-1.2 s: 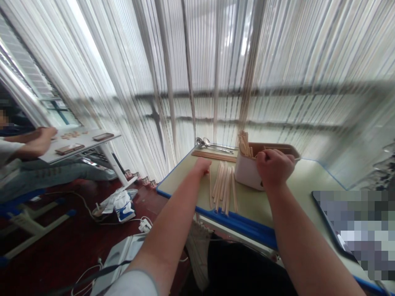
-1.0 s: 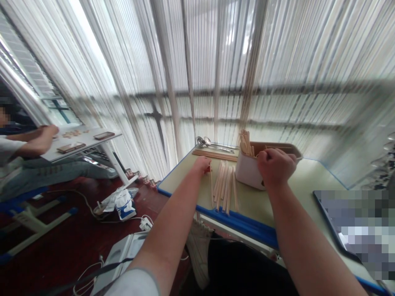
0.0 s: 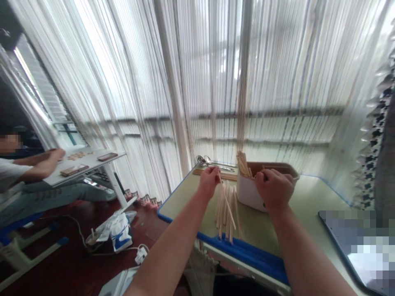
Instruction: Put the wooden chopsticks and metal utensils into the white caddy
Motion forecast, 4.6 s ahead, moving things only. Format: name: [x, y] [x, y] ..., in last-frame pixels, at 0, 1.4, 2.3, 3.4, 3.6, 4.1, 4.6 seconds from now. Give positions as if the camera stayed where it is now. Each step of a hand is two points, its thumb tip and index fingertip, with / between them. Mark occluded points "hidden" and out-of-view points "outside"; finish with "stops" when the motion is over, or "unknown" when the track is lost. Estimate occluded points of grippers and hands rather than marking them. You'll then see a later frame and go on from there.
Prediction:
left hand: [216, 165]/[216, 167] [214, 166]/[211, 160] [217, 178]/[215, 172] [220, 181]/[222, 182] [220, 181]/[222, 179] [220, 179]/[222, 178] [219, 177]/[221, 178]
right hand: [262, 173]/[260, 176] [264, 171]/[262, 177] [254, 174]/[254, 174] [225, 195]/[226, 194] [226, 195]/[225, 195] [224, 192]/[225, 190] [228, 197]/[233, 196]

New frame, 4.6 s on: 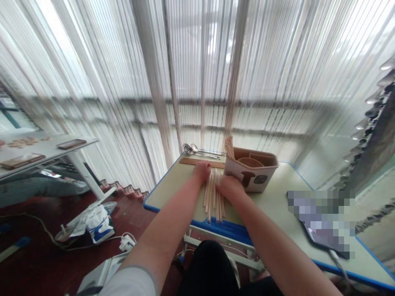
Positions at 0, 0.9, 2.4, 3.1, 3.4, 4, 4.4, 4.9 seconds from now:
wrapped pale wooden chopsticks: [220, 196] [236, 183] [258, 164] [241, 156] hidden hidden hidden hidden
left hand: [208, 167]/[210, 167] [212, 161]/[213, 164] [253, 173]/[255, 167] [241, 166]/[232, 153] [221, 152]/[215, 146] [197, 163]/[197, 163] [215, 170]/[211, 173] [214, 159]/[214, 166]
right hand: [217, 185]/[222, 184] [233, 164]/[229, 166] [261, 155]/[257, 155] [249, 159]/[247, 155] [252, 160]/[250, 153] [218, 180]/[215, 180] [225, 185]/[229, 189] [226, 184]/[229, 189]

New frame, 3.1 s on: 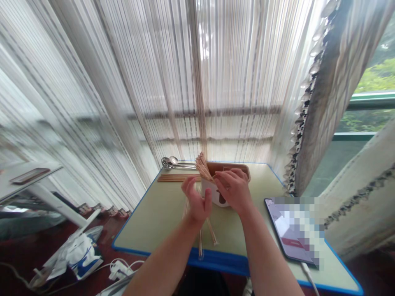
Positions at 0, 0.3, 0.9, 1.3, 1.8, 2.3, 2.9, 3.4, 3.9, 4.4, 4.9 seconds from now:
wrapped pale wooden chopsticks: hidden hidden hidden [211, 222] [205, 225] [225, 186] [215, 176] [210, 178] hidden hidden hidden
wrapped pale wooden chopsticks: hidden hidden hidden hidden hidden hidden hidden hidden hidden [191, 215] [186, 209]
left hand: [208, 191]/[197, 179] [188, 176]/[182, 170] [173, 182]/[175, 180] [192, 187]/[190, 189] [189, 177]/[190, 183] [194, 182]/[196, 186] [199, 184]/[199, 190] [198, 184]/[197, 188] [191, 189]/[189, 188] [188, 194]/[186, 193] [187, 176]/[186, 168]
right hand: [218, 180]/[216, 174] [220, 181]/[218, 173] [192, 204]/[190, 202] [202, 204]/[207, 206] [201, 205]/[205, 208] [226, 188]/[224, 191] [217, 179]/[219, 180] [215, 181]/[217, 180] [194, 219]/[203, 212] [194, 216]/[203, 216] [223, 212]/[227, 218]

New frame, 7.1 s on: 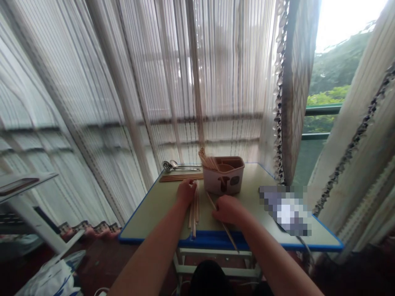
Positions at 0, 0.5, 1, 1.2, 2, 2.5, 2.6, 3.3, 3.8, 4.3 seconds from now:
wrapped pale wooden chopsticks: [222, 221] [243, 138] [209, 161] [209, 161] [212, 160] hidden hidden hidden hidden hidden
wrapped pale wooden chopsticks: hidden [198, 203] [198, 203] [198, 203] [198, 203] [199, 202] [201, 204] [214, 218] [250, 147] [213, 159]
left hand: [195, 183]/[194, 182] [192, 182]/[192, 181] [192, 182]/[193, 181] [192, 182]/[193, 181] [193, 183]/[194, 183] [183, 182]/[183, 179] [184, 183]/[184, 180] stops
right hand: [216, 213]/[220, 212] [241, 143]/[240, 147] [216, 161]/[215, 157] [212, 162]/[212, 164] [214, 158]/[213, 156] [196, 201]/[202, 199] unknown

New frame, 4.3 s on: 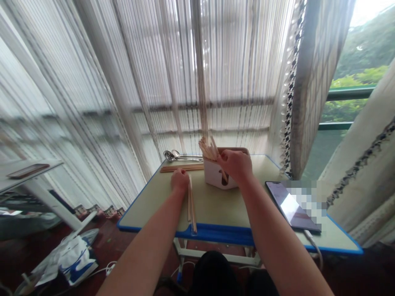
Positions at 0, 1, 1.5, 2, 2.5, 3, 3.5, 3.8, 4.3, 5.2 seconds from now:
wrapped pale wooden chopsticks: [193, 209] [201, 202] [203, 198] [204, 201] [206, 166] [239, 137] [217, 154] [217, 154] hidden hidden
wrapped pale wooden chopsticks: [189, 201] [189, 201] [189, 201] [189, 201] [189, 201] [189, 201] [189, 201] [183, 200] [182, 186] [192, 177]
left hand: [184, 173]/[185, 172] [187, 177]/[190, 174] [186, 178]/[191, 172] [188, 178]/[193, 174] [195, 177]/[192, 175] [194, 177]/[192, 175] [194, 178]/[191, 176] [191, 177]/[189, 170] [186, 166]/[184, 163] [182, 169]/[180, 166]
right hand: [220, 153]/[225, 157] [198, 196]/[201, 197] [202, 194]/[207, 199] [203, 194]/[207, 199] [208, 164]/[208, 169] [235, 146]/[236, 149] [220, 155]/[221, 155] [218, 156]/[216, 152] [189, 191]/[205, 198] [198, 181]/[201, 184]

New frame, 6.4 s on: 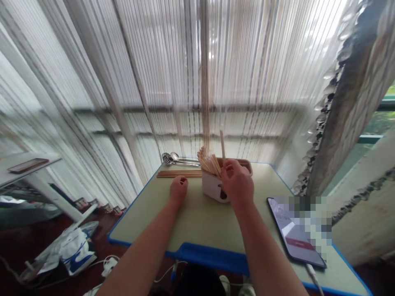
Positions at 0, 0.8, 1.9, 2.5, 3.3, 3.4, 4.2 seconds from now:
wrapped pale wooden chopsticks: [223, 151] [217, 161] hidden hidden hidden hidden hidden
brown wooden chopstick: hidden hidden [166, 193] [172, 214] [272, 149] [270, 135] [241, 135]
left hand: [185, 181]/[186, 181] [182, 181]/[184, 179] [161, 195]/[162, 195] [164, 218]/[167, 214] [253, 161]/[253, 158] [256, 151]/[256, 147] [236, 146]/[233, 150]
right hand: [226, 169]/[225, 167] [212, 182]/[210, 173] [188, 216]/[185, 211] [189, 204]/[189, 201] [331, 89]/[289, 119] [321, 76]/[288, 108] [247, 107]/[243, 120]

